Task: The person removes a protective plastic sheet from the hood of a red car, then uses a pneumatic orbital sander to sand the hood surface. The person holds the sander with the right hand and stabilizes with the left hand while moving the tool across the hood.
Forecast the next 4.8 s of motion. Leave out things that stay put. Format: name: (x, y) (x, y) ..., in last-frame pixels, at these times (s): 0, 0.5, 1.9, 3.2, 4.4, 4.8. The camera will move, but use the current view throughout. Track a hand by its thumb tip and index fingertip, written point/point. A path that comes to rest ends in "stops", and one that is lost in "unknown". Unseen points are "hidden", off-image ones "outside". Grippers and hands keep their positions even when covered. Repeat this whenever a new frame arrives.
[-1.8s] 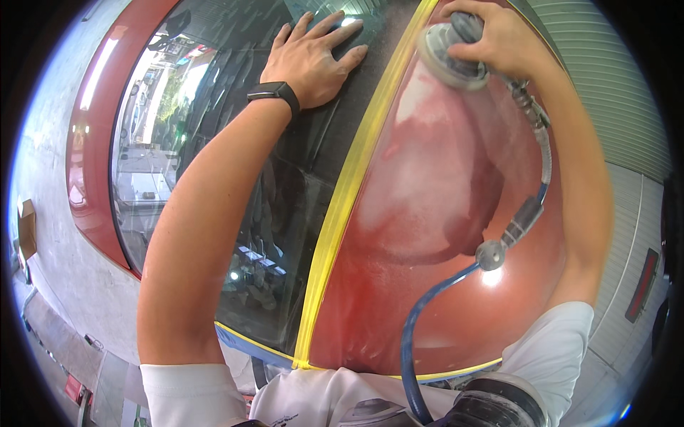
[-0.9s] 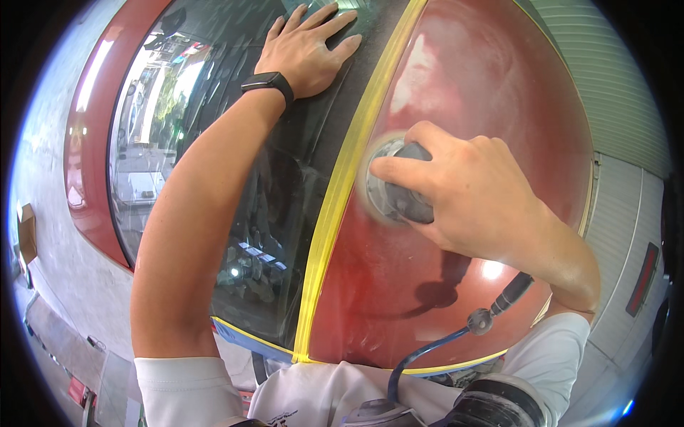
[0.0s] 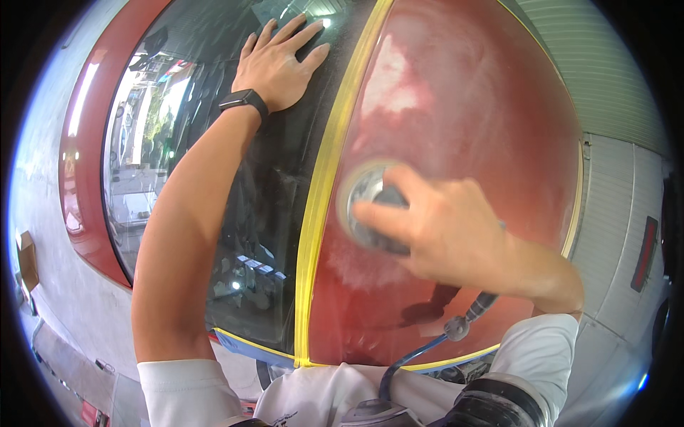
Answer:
pneumatic orbital sander: (376, 207) (445, 35) (401, 32) (428, 29) (412, 33) (421, 36)
right hand: (402, 242)/(365, 215) (444, 32)/(446, 3) (410, 32)/(407, 1) (430, 30)/(420, 1) (422, 36)/(409, 2) (430, 38)/(420, 5)

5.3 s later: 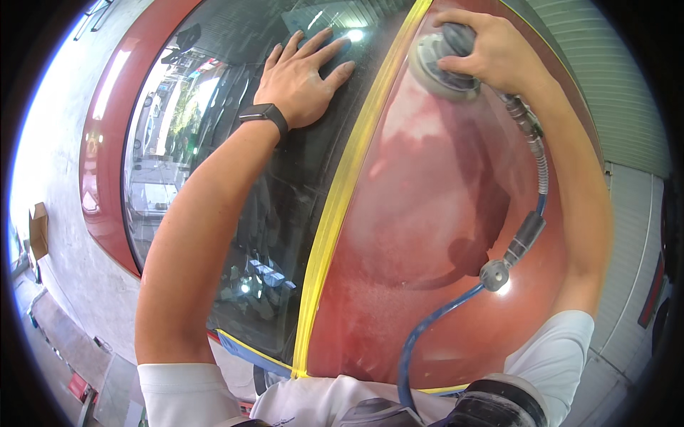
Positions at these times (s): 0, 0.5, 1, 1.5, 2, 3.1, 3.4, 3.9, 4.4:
pneumatic orbital sander: (445, 60) (445, 51) (445, 88) (461, 75) (509, 137) (438, 178) (416, 217) (421, 228) (387, 252)
right hand: (450, 57)/(443, 18) (457, 55)/(453, 21) (452, 96)/(441, 53) (461, 76)/(460, 38) (513, 141)/(516, 107) (448, 190)/(441, 146) (425, 239)/(411, 204) (436, 256)/(419, 222) (414, 284)/(387, 252)

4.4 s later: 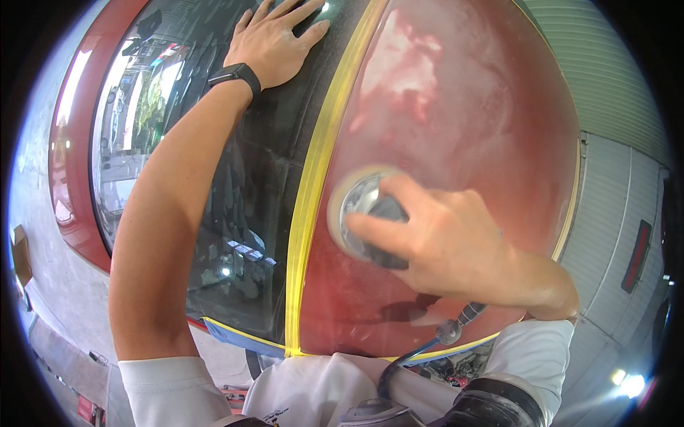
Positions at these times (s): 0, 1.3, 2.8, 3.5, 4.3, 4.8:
pneumatic orbital sander: (371, 217) (367, 195) (358, 210) (360, 181) (399, 93) (360, 204)
right hand: (402, 248)/(371, 217) (392, 228)/(355, 195) (382, 250)/(340, 235) (389, 210)/(349, 179) (409, 97)/(379, 56) (386, 235)/(351, 205)

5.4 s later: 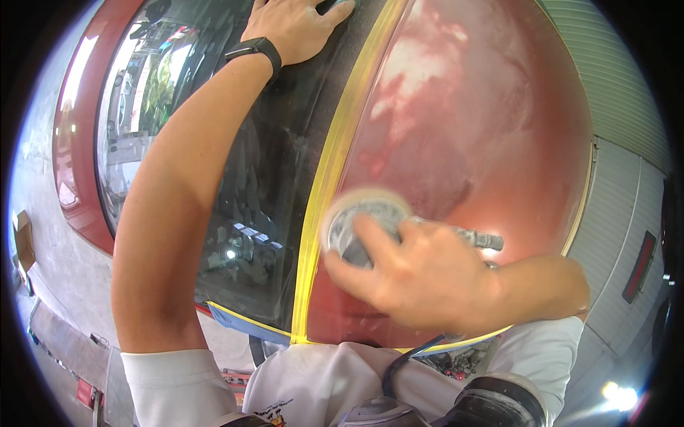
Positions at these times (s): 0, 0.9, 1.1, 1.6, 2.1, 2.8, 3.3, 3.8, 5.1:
pneumatic orbital sander: (366, 230) (440, 74) (433, 99) (415, 127) (374, 207) (461, 113) (469, 114) (404, 234) (408, 212)
left hand: (344, 8)/outside (327, 8)/outside (330, 13)/outside (328, 13)/outside (332, 8)/outside (329, 16)/outside (314, 20)/(323, 4) unknown
right hand: (376, 270)/(337, 250) (446, 76)/(437, 35) (442, 106)/(430, 60) (431, 142)/(417, 91) (383, 249)/(351, 228) (470, 124)/(466, 76) (477, 121)/(479, 77) (409, 266)/(385, 240) (416, 235)/(397, 211)

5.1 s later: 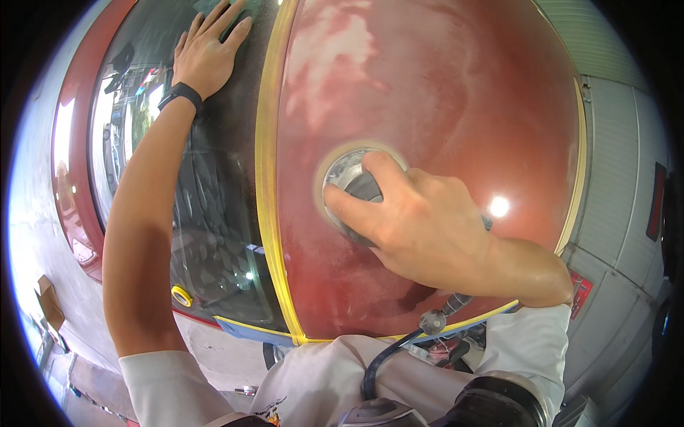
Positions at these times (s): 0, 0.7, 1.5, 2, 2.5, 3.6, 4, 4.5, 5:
pneumatic orbital sander: (360, 189) (365, 189) (349, 249) (429, 49) (326, 198) (410, 116) (422, 186) (406, 158) (375, 150)
right hand: (376, 212)/(346, 191) (385, 225)/(351, 196) (364, 284)/(325, 270) (425, 56)/(420, 14) (336, 233)/(302, 212) (420, 128)/(409, 84) (426, 209)/(417, 169) (419, 179)/(407, 137) (392, 179)/(372, 138)

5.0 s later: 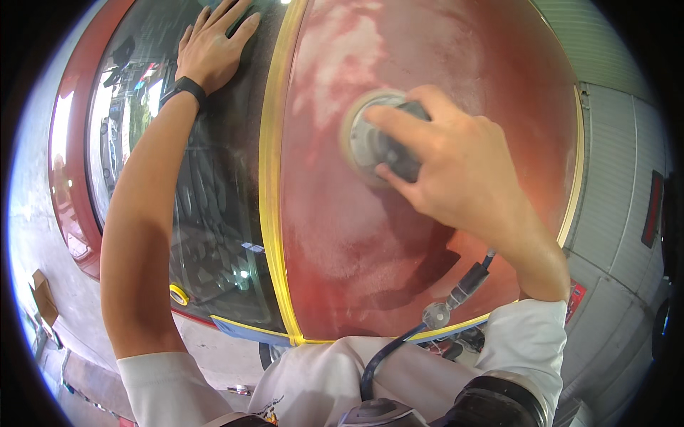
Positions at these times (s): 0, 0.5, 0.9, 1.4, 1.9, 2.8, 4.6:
pneumatic orbital sander: (385, 138) (446, 69) (403, 49) (390, 46) (361, 117) (350, 170) outside
right hand: (401, 168)/(383, 124) (449, 74)/(446, 35) (412, 52)/(415, 15) (402, 51)/(397, 7) (378, 136)/(357, 92) (370, 203)/(344, 171) outside

